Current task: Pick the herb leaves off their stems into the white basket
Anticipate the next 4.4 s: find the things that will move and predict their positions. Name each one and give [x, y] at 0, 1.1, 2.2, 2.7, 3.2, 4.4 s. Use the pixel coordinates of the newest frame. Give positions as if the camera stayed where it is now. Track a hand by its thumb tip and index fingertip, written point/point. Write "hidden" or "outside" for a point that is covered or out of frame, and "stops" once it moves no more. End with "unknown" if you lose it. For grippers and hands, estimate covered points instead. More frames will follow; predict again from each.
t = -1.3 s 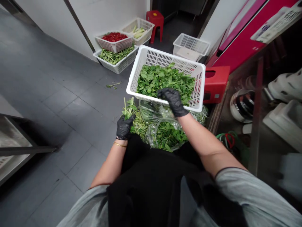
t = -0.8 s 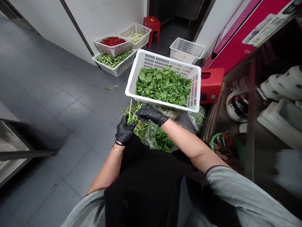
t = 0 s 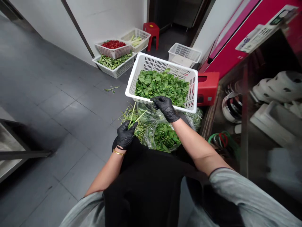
bunch of leafy herb stems: [133, 121] [138, 121] [140, 125] [137, 121] [135, 124] [139, 124]
left hand: [138, 123]/[135, 124] [140, 124]/[139, 126] [142, 125]/[138, 126] [142, 124]/[138, 125] [141, 126]/[134, 124] [144, 121]/[142, 125]
right hand: [150, 99]/[150, 102] [138, 118]/[141, 121] [144, 121]/[147, 123] [145, 123]/[144, 121] [149, 121]/[150, 121] [144, 129]/[150, 130]

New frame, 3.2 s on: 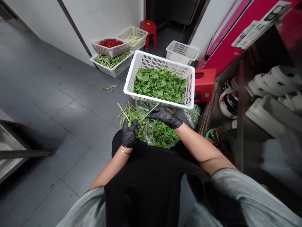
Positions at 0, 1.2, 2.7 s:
left hand: [139, 120]/[132, 120] [142, 116]/[140, 120] [135, 119]/[135, 119]
right hand: [147, 116]/[148, 116] [142, 124]/[148, 125] [137, 124]/[144, 126]

